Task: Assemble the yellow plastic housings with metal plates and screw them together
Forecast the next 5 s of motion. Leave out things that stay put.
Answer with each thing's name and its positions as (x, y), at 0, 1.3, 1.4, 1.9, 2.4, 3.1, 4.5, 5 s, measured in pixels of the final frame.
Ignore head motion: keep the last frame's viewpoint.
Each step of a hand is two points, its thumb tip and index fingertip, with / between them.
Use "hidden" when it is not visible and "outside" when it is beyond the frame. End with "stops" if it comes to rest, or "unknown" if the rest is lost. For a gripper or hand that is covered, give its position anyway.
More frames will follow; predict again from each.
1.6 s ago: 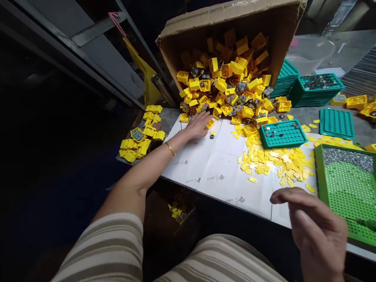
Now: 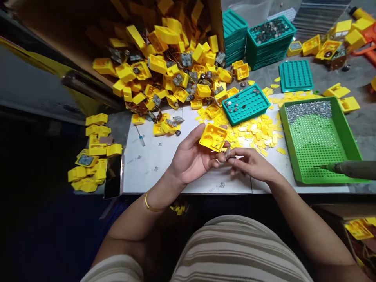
yellow plastic housing: (213, 138) (246, 167) (247, 167) (244, 165) (244, 170) (248, 179) (247, 170) (246, 169)
small grey metal circuit plate: hidden (252, 155) (256, 157) (253, 161) (251, 162) (268, 167) (254, 182) (249, 183)
left hand: (205, 122)/(226, 131) (240, 163)/(243, 161) (242, 165)/(245, 160) (246, 172)/(243, 160) (251, 178)/(240, 165) (255, 180)/(244, 175) (244, 168)/(244, 160) (249, 176)/(244, 163)
right hand: (227, 160)/(222, 161) (257, 171)/(255, 166) (254, 172)/(252, 167) (247, 174)/(247, 172) (262, 178)/(255, 174) (259, 168)/(257, 157) (259, 184)/(253, 181) (260, 190)/(248, 183)

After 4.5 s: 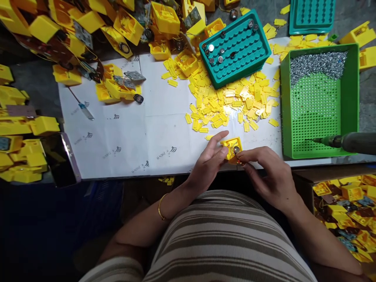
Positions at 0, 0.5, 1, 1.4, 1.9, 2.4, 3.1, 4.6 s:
small grey metal circuit plate: (240, 163) (233, 164) (232, 169) (235, 163) (234, 161) (229, 158) (229, 157) (229, 151)
left hand: (229, 147)/(229, 135) (234, 157)/(229, 140) (236, 161)/(231, 145) (236, 162)/(241, 144) (239, 166)/(241, 147) (237, 161)/(238, 146) (237, 161)/(235, 138) (234, 157)/(233, 136)
right hand: (246, 165)/(238, 162) (246, 172)/(232, 165) (243, 176)/(233, 171) (245, 166)/(236, 161) (245, 163)/(237, 159) (239, 160)/(234, 159) (238, 162)/(228, 153) (236, 155)/(231, 150)

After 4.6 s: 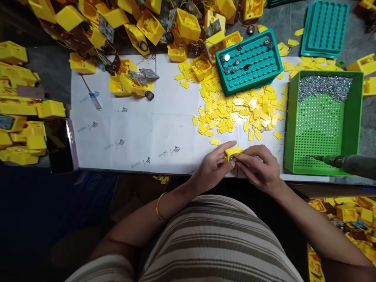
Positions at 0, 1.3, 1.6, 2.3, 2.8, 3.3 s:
grey electric screwdriver: (355, 165) (355, 165) (355, 165) outside outside outside
yellow plastic housing: (233, 154) (232, 160) (231, 152) (253, 152) (275, 156) (277, 156)
small grey metal circuit plate: (233, 158) (232, 161) (232, 152) (254, 153) (276, 157) (277, 156)
left hand: (237, 164)/(238, 143) (237, 161)/(242, 146) (231, 151)/(233, 135) (260, 154)/(256, 142) (283, 159)/(278, 150) (283, 157)/(280, 150)
right hand: (239, 163)/(235, 157) (240, 160)/(234, 158) (238, 160)/(233, 145) unknown

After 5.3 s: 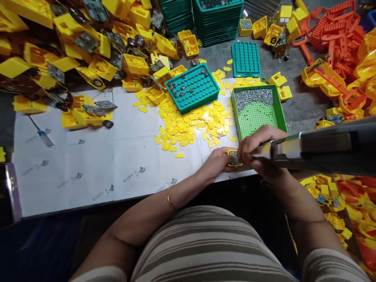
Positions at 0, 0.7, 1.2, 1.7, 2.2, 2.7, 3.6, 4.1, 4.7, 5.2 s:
grey electric screwdriver: (320, 150) (289, 161) stops
yellow plastic housing: (234, 158) (216, 152) (196, 149) (183, 163) (183, 161) (177, 148) (173, 148) (169, 139) (167, 140) (172, 147)
small grey metal circuit plate: (234, 157) (217, 153) (202, 155) (181, 159) (181, 156) hidden hidden hidden hidden hidden
left hand: (241, 157)/(241, 154) (211, 147)/(218, 140) (194, 162)/(193, 138) (183, 172)/(175, 154) (184, 173)/(184, 165) (179, 139)/(185, 134) (169, 139)/(178, 135) (167, 136)/(167, 130) (167, 139)/(163, 131) (169, 144)/(171, 136)
right hand: (251, 167)/(244, 156) (307, 175)/(286, 161) (199, 153)/(196, 135) (195, 166)/(180, 164) (194, 166)/(180, 164) (186, 107)/(186, 108) (182, 97)/(181, 96) (175, 136)/(174, 134) (176, 138)/(172, 138) (177, 146)/(179, 147)

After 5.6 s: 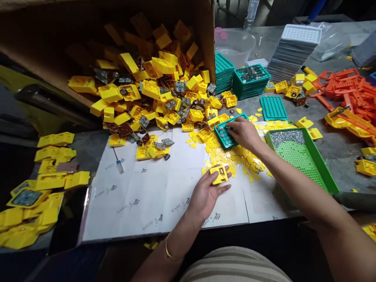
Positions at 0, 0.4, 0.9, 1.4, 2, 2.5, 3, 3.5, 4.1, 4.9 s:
yellow plastic housing: (219, 174) (217, 172) (225, 178) (227, 187) (227, 190) (229, 190) (233, 203) (221, 196) (226, 195) (230, 194)
flat yellow battery cover: hidden hidden hidden hidden hidden hidden hidden (227, 174) (238, 190) (228, 186)
left hand: (220, 171)/(221, 167) (217, 171)/(220, 165) (225, 177)/(225, 168) (232, 189)/(230, 179) (225, 189)/(230, 182) (224, 184)/(232, 180) (237, 202)/(230, 191) (218, 193)/(222, 186) (227, 192)/(226, 185) (224, 189)/(228, 182)
right hand: (230, 128)/(226, 128) (231, 136)/(230, 134) (231, 176)/(229, 175) (232, 188)/(233, 189) (231, 191)/(230, 178) (234, 199)/(232, 183) (242, 199)/(235, 192) (229, 176)/(228, 175) (241, 191)/(235, 185) (233, 190)/(231, 188)

